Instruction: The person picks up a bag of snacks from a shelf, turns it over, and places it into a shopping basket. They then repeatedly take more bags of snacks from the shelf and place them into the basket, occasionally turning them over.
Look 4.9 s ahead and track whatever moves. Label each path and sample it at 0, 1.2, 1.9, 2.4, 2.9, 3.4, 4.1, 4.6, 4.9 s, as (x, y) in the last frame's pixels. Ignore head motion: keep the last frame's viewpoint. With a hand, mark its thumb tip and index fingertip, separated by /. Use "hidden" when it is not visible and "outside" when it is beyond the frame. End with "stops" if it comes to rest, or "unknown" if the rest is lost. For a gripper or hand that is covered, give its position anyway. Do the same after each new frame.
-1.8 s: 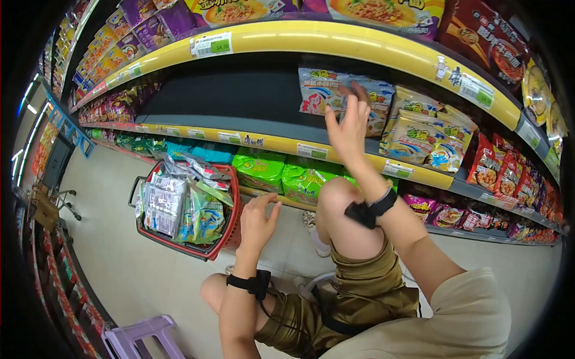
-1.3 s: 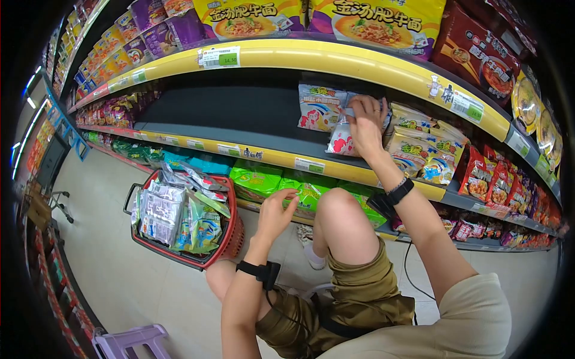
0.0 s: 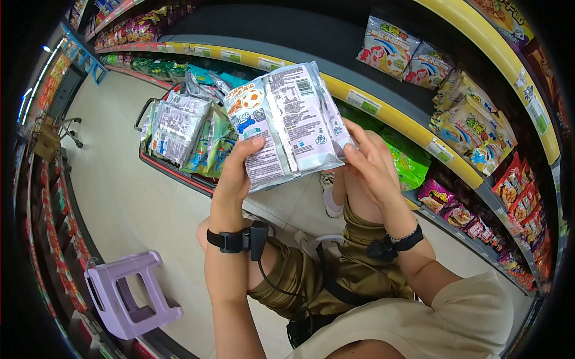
bunch of pale blue and pink snack bags: (286, 124) (294, 129) (296, 128) (293, 127) (317, 146) (273, 139) (165, 105) (155, 51) (155, 78)
left hand: (257, 140)/(272, 122) (228, 131)/(256, 116) (230, 129)/(259, 112) (224, 132)/(251, 113) (305, 141)/(293, 123) (251, 156)/(243, 138) (141, 129)/(140, 122) (191, 128)/(170, 120) (189, 128)/(170, 120)
right hand: (339, 149)/(336, 121) (350, 156)/(344, 129) (348, 171)/(347, 129) (363, 167)/(344, 137) (323, 168)/(328, 140) (280, 160)/(286, 125) (158, 102)/(167, 89) (150, 60)/(166, 38) (162, 83)/(159, 61)

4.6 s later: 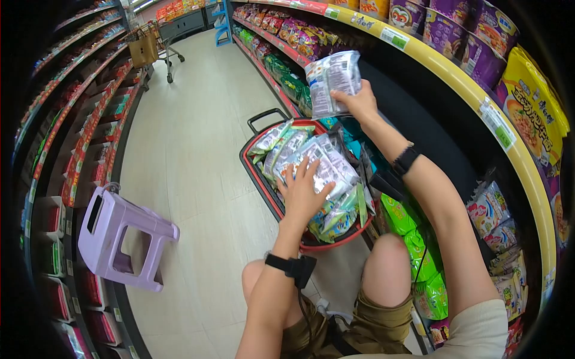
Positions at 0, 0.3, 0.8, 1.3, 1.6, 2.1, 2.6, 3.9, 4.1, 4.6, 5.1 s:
bunch of pale blue and pink snack bags: (333, 83) (305, 100) (306, 121) stops
bunch of pale blue and pink snack bags: (487, 207) (487, 207) (487, 207) (487, 207) (485, 206) (479, 202) (420, 255) (399, 217) (402, 220) stops
left hand: (332, 186)/(315, 162) (330, 185)/(316, 162) (322, 169)/(313, 158) (424, 238)/(430, 230) (441, 259)/(448, 251) (430, 252)/(435, 242) (400, 233)/(419, 230) (400, 223)/(395, 215) (404, 211)/(404, 212) (403, 206)/(401, 208) (403, 206)/(400, 211)
right hand: (333, 93)/(353, 83) (313, 113)/(321, 91) (329, 119)/(331, 108) (473, 189)/(490, 179) (494, 195)/(512, 178) (500, 194)/(503, 183) (463, 248)/(460, 247) (434, 248)/(432, 251) (440, 246)/(439, 249) (458, 236)/(454, 224) (458, 236)/(455, 225)

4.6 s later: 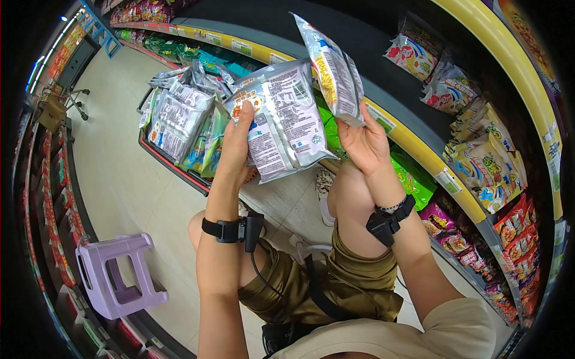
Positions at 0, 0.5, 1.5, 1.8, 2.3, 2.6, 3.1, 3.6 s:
bunch of pale blue and pink snack bags: (289, 115) (291, 117) (282, 120) (269, 115) (268, 122) (287, 119) (258, 111) (203, 85)
left hand: (245, 103)/(264, 105) (253, 101)/(270, 108) (226, 103)/(234, 103) (220, 104)/(246, 107) (219, 109)/(247, 110) (247, 115)/(263, 111) (235, 134)/(235, 119) (182, 117)/(155, 107)
right hand: (365, 104)/(351, 91) (364, 104)/(350, 92) (308, 134)/(308, 120) (375, 108)/(347, 94) (372, 108)/(342, 93) (303, 137)/(306, 112) (282, 133)/(288, 104) (227, 90)/(229, 79)

